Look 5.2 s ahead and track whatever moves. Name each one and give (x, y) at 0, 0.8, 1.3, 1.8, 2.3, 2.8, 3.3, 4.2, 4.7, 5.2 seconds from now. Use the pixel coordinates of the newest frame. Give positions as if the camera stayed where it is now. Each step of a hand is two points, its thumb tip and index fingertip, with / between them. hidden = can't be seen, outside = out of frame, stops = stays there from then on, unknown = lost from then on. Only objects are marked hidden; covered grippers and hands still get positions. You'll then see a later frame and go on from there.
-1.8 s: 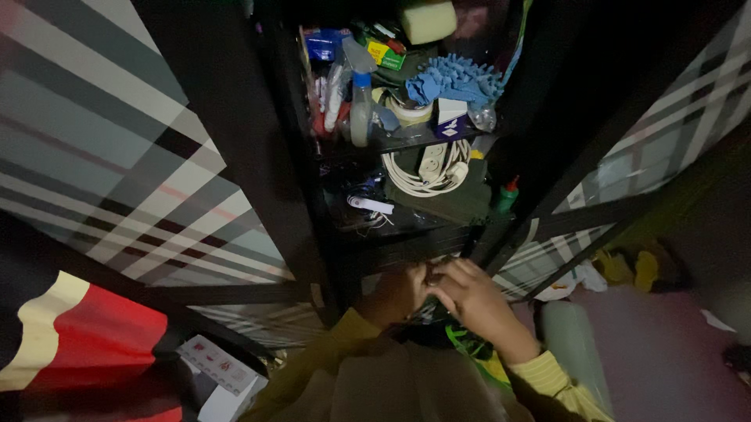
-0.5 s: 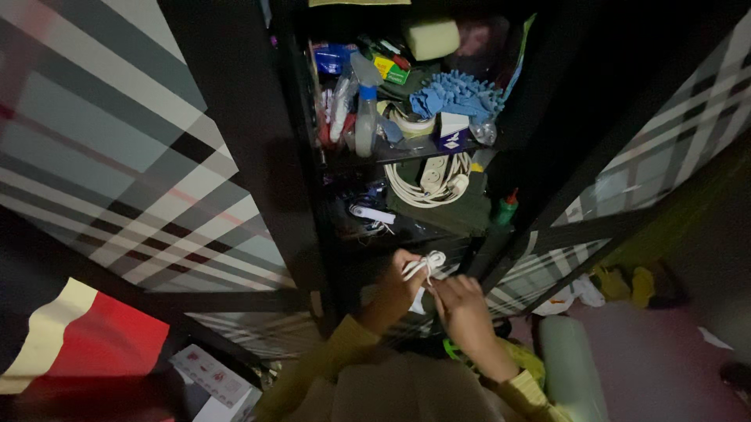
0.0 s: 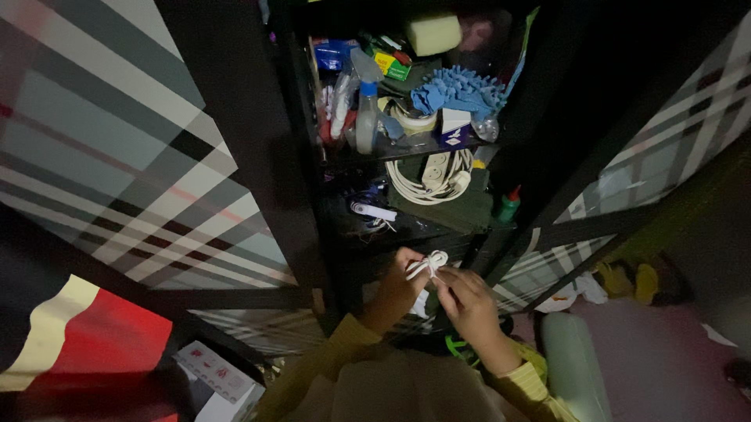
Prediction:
small bundled white cable: (429, 264) (430, 253) (433, 255) (436, 258) (438, 269) (439, 272) (437, 281) (436, 270) (423, 265) (393, 237)
white tissue: (419, 304) (426, 292) (425, 299) (425, 298) (420, 302) (417, 304) (415, 313) hidden hidden (379, 305)
left hand: (430, 269)/(423, 260) (427, 260)/(422, 255) (430, 262)/(425, 252) (430, 257)/(424, 263) (436, 287)/(442, 263) (432, 263)/(442, 260) (441, 284)/(449, 283) (441, 275)/(438, 255) (421, 269)/(420, 259) (375, 274)/(375, 265)
right hand: (437, 282)/(440, 273) (442, 274)/(440, 268) (440, 273)/(440, 268) (446, 268)/(451, 261) (446, 272)/(457, 270) (455, 275)/(461, 269) (446, 287)/(446, 270) (454, 275)/(456, 264) (434, 283)/(439, 261) (406, 244)/(404, 239)

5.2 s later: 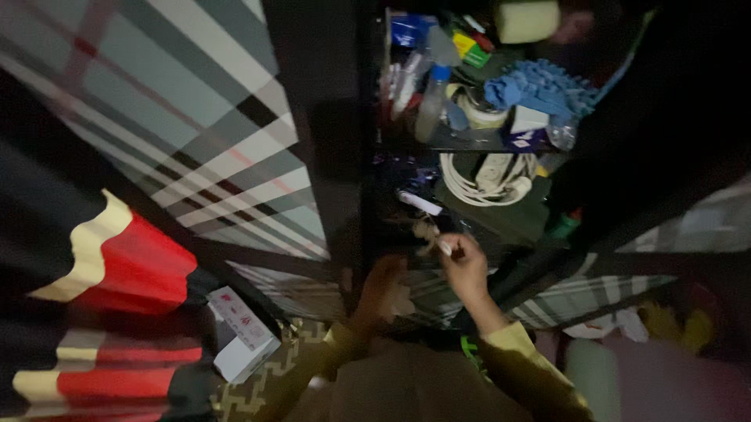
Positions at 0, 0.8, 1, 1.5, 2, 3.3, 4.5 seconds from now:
small bundled white cable: (429, 236) (379, 197) stops
white tissue: (401, 300) (389, 271) (414, 270) (436, 288) (427, 290) (478, 231) (500, 291)
white glue gun wrapped in black cord: (419, 203) (419, 203) (419, 203) (419, 203) (419, 203) (468, 184) (506, 239)
left hand: (402, 269)/(404, 259) (386, 272)/(387, 252) (402, 283)/(404, 264) (408, 266)/(413, 263) (401, 254)/(404, 246) (404, 242)/(395, 225) (478, 268)/(487, 242)
right hand: (440, 245)/(440, 240) (392, 257)/(395, 247) (415, 271)/(412, 267) (459, 281)/(454, 281) (451, 297)/(439, 292) (471, 204)/(473, 198) (497, 260)/(506, 243)

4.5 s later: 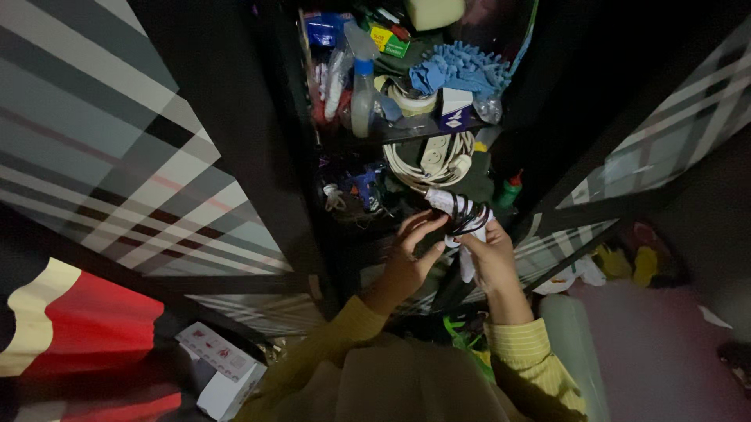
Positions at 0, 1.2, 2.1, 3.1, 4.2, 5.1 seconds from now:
white tissue: (467, 264) (452, 295) (459, 231) (451, 235) (457, 247) (464, 264)
white glue gun wrapped in black cord: (462, 213) (451, 237) (441, 268) (442, 266) (444, 273) (443, 273)
left hand: (442, 245)/(446, 219) (448, 266)/(450, 257) (450, 285)/(453, 272) (450, 291)/(450, 269) (449, 298)/(448, 269) (450, 298)/(448, 284)
right hand: (459, 235)/(465, 217) (452, 263)/(448, 260) (463, 266)/(459, 251) (452, 260)/(456, 260) (468, 263)/(471, 257) (466, 261)/(467, 254)

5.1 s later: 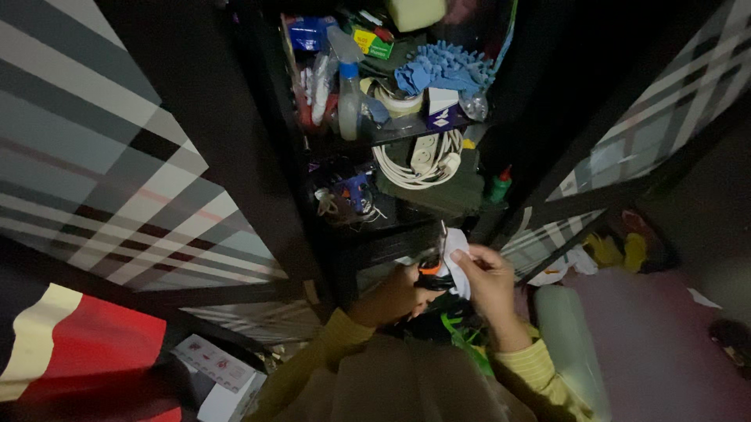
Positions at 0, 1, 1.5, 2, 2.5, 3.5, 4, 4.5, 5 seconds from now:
white tissue: (456, 259) (479, 254) (478, 238) (515, 253) (574, 271) (505, 235) (492, 269) (516, 266) (512, 277)
white glue gun wrapped in black cord: (435, 268) (453, 270) (460, 253) (484, 280) (486, 243) (468, 243) (471, 257) (470, 262) (467, 255)
left hand: (444, 293)/(441, 280) (448, 290)/(445, 262) (450, 273)/(447, 236) (481, 257)/(494, 276) (496, 266)/(484, 247) (478, 262)/(469, 247) (479, 282)/(470, 259) (479, 278)/(473, 261) (468, 273)/(461, 263)
right hand: (459, 255)/(459, 249) (493, 240)/(488, 238) (473, 247)/(478, 234) (537, 243)/(515, 251) (591, 269)/(574, 266) (488, 267)/(492, 239) (500, 258)/(499, 247) (532, 253)/(537, 244) (519, 271)/(519, 262)

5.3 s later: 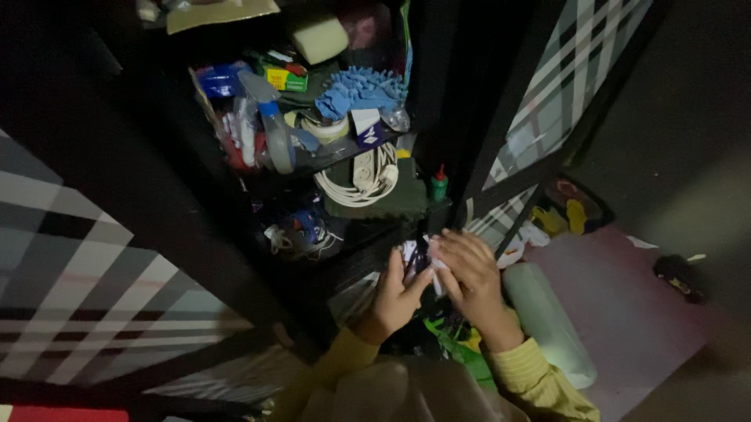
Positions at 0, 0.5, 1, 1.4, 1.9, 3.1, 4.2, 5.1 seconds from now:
white tissue: (437, 266) (448, 256) (478, 248) (446, 263) (436, 259) (445, 276) (437, 261) (485, 270)
white glue gun wrapped in black cord: (418, 257) (415, 262) (413, 257) (420, 267) (416, 265) (429, 283) (423, 287) (460, 291)
left hand: (429, 273)/(417, 261) (425, 279)/(411, 256) (417, 279)/(405, 253) (429, 285)/(417, 256) (422, 285)/(411, 252) (424, 295)/(440, 289) (412, 292)/(431, 282) (450, 294)/(467, 283)
right hand: (444, 261)/(442, 250) (456, 252)/(454, 244) (479, 251)/(477, 246) (457, 260)/(453, 253) (444, 258)/(442, 251) (443, 269)/(435, 264) (437, 254)/(434, 251) (477, 277)/(475, 276)

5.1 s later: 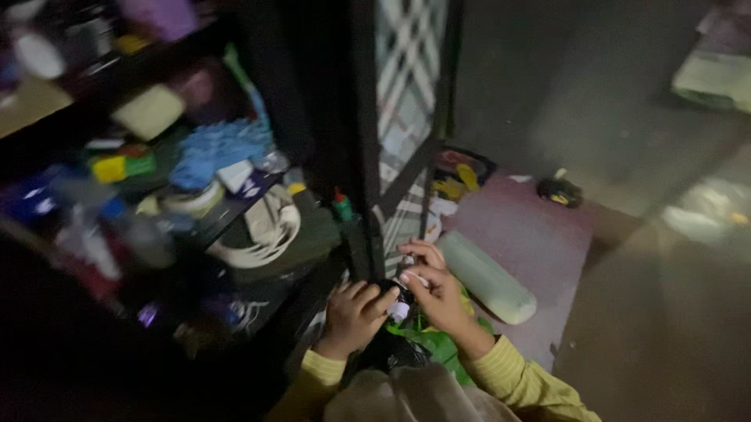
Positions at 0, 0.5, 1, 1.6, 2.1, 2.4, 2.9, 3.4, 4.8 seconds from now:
white tissue: (408, 268) (438, 270) (447, 267) (400, 279) (388, 244) (358, 260) (370, 265) (355, 270) (359, 271)
white glue gun wrapped in black cord: (394, 298) (422, 290) (429, 292) (381, 302) (356, 289) (345, 287) (353, 288) (337, 285) (341, 280)
left hand: (388, 304)/(396, 289) (416, 304)/(428, 287) (417, 300)/(436, 289) (372, 308)/(387, 295) (362, 308)/(347, 285) (360, 297)/(333, 281) (368, 303)/(349, 285) (351, 296)/(338, 287) (355, 293)/(337, 281)
right hand: (404, 278)/(403, 278) (436, 277)/(433, 274) (445, 270)/(442, 268) (384, 279)/(383, 277) (383, 247)/(380, 239) (367, 272)/(359, 259) (365, 263)/(367, 264) (359, 276)/(355, 268) (364, 285)/(360, 276)

